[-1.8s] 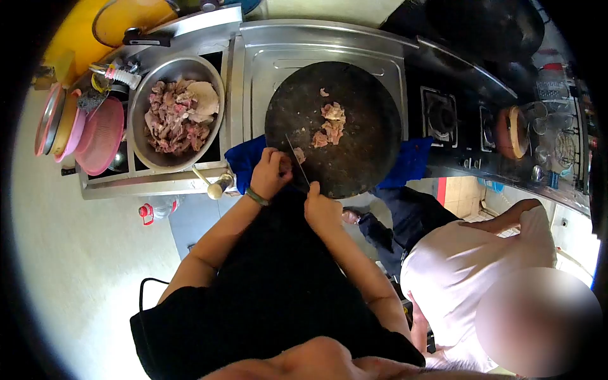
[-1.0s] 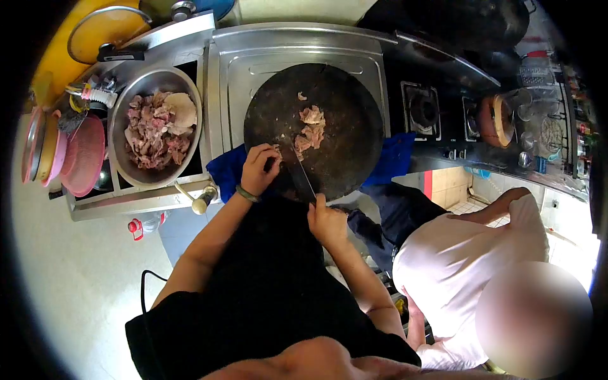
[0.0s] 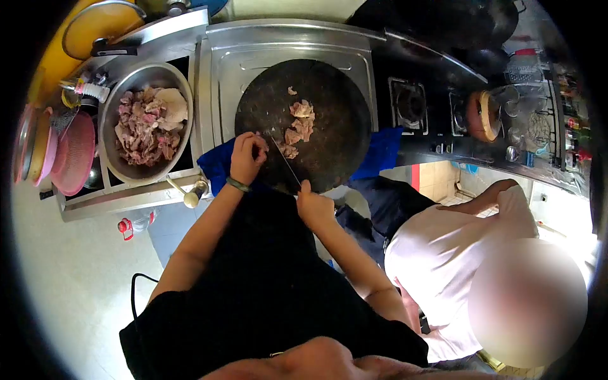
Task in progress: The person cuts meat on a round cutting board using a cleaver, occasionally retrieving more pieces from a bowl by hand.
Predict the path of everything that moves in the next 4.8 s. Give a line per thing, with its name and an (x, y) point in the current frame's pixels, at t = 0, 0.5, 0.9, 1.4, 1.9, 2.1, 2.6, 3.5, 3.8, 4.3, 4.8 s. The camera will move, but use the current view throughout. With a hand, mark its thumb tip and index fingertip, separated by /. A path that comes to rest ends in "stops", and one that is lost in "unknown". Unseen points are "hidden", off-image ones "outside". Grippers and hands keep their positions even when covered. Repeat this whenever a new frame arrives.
steel cleaver with black handle: (287, 163) (333, 161) (320, 143) (261, 127) (251, 103) (331, 125) (337, 144) (327, 133) (325, 134) (322, 133) (328, 136)
small heap of chopped meat: (299, 126) (300, 128) (313, 125) (245, 101) hidden hidden hidden hidden hidden hidden hidden
left hand: (262, 151)/(261, 143) (293, 162)/(292, 128) (318, 138)/(321, 108) (254, 110)/(239, 84) (183, 97)/(177, 89) (288, 89)/(296, 80) (211, 88)/(222, 73) (166, 129)/(165, 115) (171, 132)/(169, 118) (171, 145)/(166, 130) (167, 151)/(157, 135)
right hand: (298, 197)/(305, 184) (330, 179)/(331, 178) (317, 161)/(319, 158) (260, 146)/(262, 139) (255, 131)/(255, 123) (326, 151)/(326, 145) (333, 170)/(336, 158) (327, 158)/(333, 146) (326, 159)/(335, 145) (325, 157)/(332, 146) (327, 162)/(327, 155)

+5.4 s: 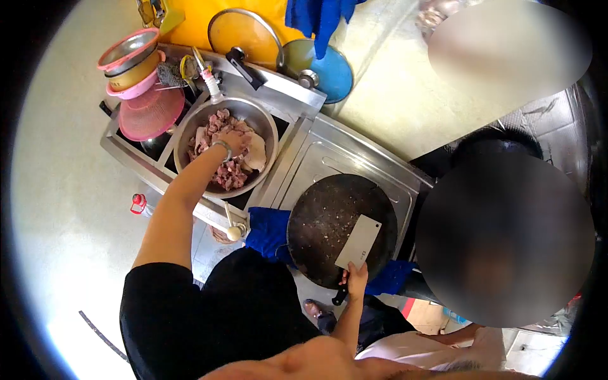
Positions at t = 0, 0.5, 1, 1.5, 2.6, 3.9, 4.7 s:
steel cleaver with black handle: (358, 245) (358, 245) (357, 244) (359, 246) (364, 270) (351, 260) (367, 258)
large ragged piece of meat: hidden hidden hidden (225, 140) (350, 235) (336, 226) (338, 232)
bunch of pale meat slices: hidden hidden hidden hidden hidden (360, 240) (378, 231)
left hand: (241, 145)/(248, 134) (224, 168)/(229, 152) (227, 142)/(233, 126) (213, 141)/(213, 117) (327, 258)/(339, 249) (341, 251)/(346, 248) (335, 254)/(351, 238)
right hand: (350, 263)/(352, 261) (351, 261)/(352, 260) (351, 261)/(351, 261) (351, 261)/(352, 261) (358, 288)/(363, 286) (358, 288)/(360, 280) (363, 280)/(369, 275)

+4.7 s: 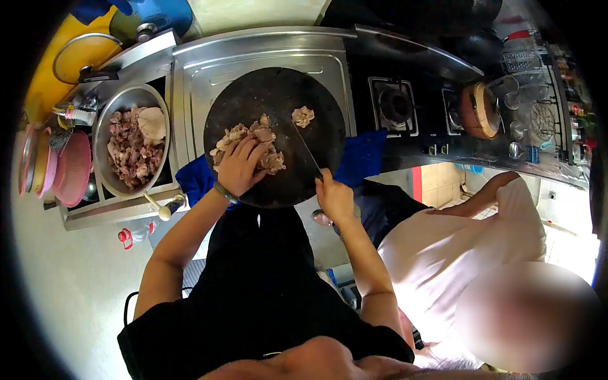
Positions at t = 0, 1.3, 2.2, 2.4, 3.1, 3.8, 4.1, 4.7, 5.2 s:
steel cleaver with black handle: (309, 153) (274, 157) (280, 161) (283, 162) (299, 163) (298, 170) (293, 169) (277, 159) (278, 153)
large ragged piece of meat: (249, 146) (244, 146) (246, 152) (246, 153) (249, 151) (247, 158) (253, 168) stops
left hand: (263, 170)/(267, 144) (266, 172)/(268, 149) (267, 174)/(268, 150) (265, 174)/(267, 154) (244, 171)/(227, 153) (261, 162)/(264, 148) (261, 161)/(257, 147) (264, 158)/(268, 144) (260, 154)/(265, 140)
right hand: (318, 181)/(322, 172) (302, 186)/(301, 178) (306, 189)/(305, 177) (308, 191)/(308, 178) (307, 193)/(318, 181) (305, 201)/(312, 186) (297, 204)/(302, 190) (293, 197)/(293, 186) (293, 192)/(295, 174)

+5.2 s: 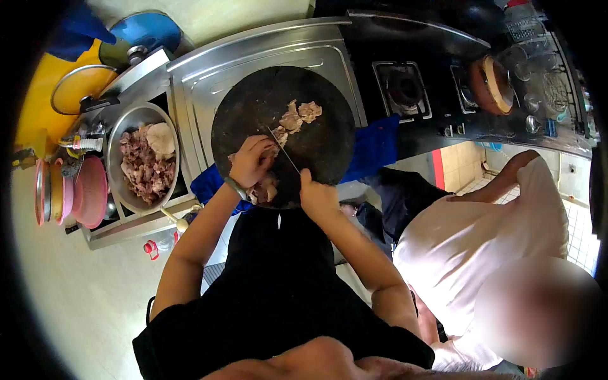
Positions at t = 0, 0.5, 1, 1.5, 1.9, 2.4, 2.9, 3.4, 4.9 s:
steel cleaver with black handle: (286, 154) (307, 145) (289, 175) (268, 145) (267, 143) (266, 149) (269, 156) (294, 177) (328, 130)
bunch of pale meat slices: (299, 116) (307, 116) (302, 120) (302, 120) (302, 120) (302, 120) (302, 120) (302, 120) (313, 110)
left hand: (267, 157)/(271, 143) (265, 166)/(266, 147) (259, 168)/(257, 155) (260, 166)/(257, 155) (262, 166)/(261, 155) (259, 165)/(256, 154) (259, 164)/(255, 157) (252, 165)/(247, 157) (324, 122)/(319, 101)
right hand: (306, 191)/(307, 172) (319, 178)/(323, 167) (306, 207)/(312, 195) (287, 179)/(292, 162) (285, 177)/(287, 157) (290, 187)/(289, 167) (296, 194)/(297, 179) (314, 210)/(317, 195) (328, 154)/(331, 153)

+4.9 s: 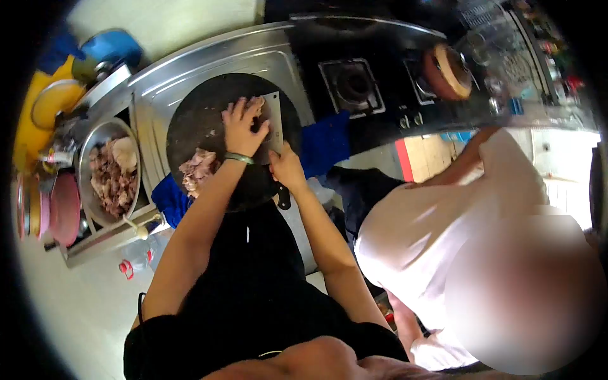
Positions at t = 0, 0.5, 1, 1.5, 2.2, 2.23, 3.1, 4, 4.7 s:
steel cleaver with black handle: (272, 128) (171, 130) (208, 122) (279, 165) (271, 161) (269, 162) (224, 140) (232, 157) (231, 175)
large ragged piece of meat: (199, 171) (199, 171) (199, 171) (215, 175) (214, 155) (215, 156) (214, 164) (214, 166) (209, 175)
bunch of pale meat slices: (257, 111) (149, 118) hidden hidden hidden hidden hidden hidden hidden
left hand: (266, 121)/(259, 101) (141, 124)/(139, 112) (161, 165)/(156, 161) (213, 172)/(201, 150) (217, 171)/(219, 154) (217, 168)/(219, 152) (216, 163)/(220, 152) (214, 163)/(218, 154) (203, 165)/(195, 158)
right hand: (272, 152)/(276, 151) (175, 156)/(178, 151) (215, 155)/(219, 146) (281, 189)/(282, 189) (280, 187)/(287, 178) (279, 188)/(286, 178) (241, 166)/(245, 153) (252, 186)/(253, 171) (250, 202)/(256, 191)

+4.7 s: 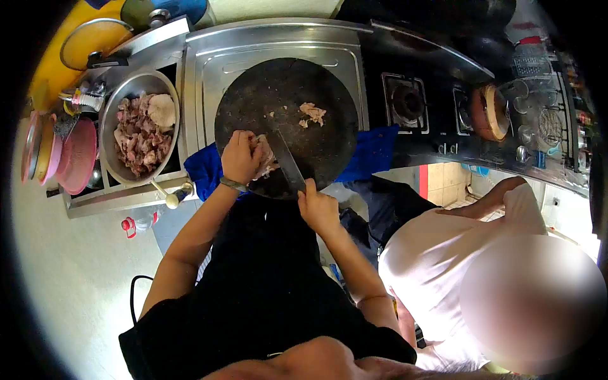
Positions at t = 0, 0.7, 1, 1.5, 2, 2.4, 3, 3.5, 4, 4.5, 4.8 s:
steel cleaver with black handle: (287, 163) (273, 147) (271, 140) (295, 169) (308, 161) (283, 166) (262, 144) (290, 159) (289, 168) (272, 169) (247, 147)
large ragged piece of meat: (259, 157) (255, 156) (256, 155) (256, 155) (252, 153) (247, 159) (248, 160) (245, 162) (246, 152) stops
bunch of pinkish meat bits: (312, 115) (312, 115) (312, 115) (312, 115) (299, 112) (294, 116) stops
left hand: (259, 145)/(252, 136) (258, 148)/(251, 137) (257, 150)/(251, 136) (255, 148)/(248, 137) (245, 139)/(234, 135) (251, 156)/(246, 146) (250, 157)/(247, 149) (251, 171)/(246, 152) (250, 171)/(240, 151) (248, 164)/(244, 148) (250, 164)/(245, 150)
right hand: (300, 194)/(309, 185) (298, 180)/(298, 162) (298, 175)/(297, 157) (317, 200)/(321, 186) (319, 192)/(329, 181) (295, 195)/(301, 183) (281, 176)/(284, 162) (304, 188)/(312, 179) (300, 196)/(309, 187) (288, 200)/(294, 190) (270, 178)/(271, 166)

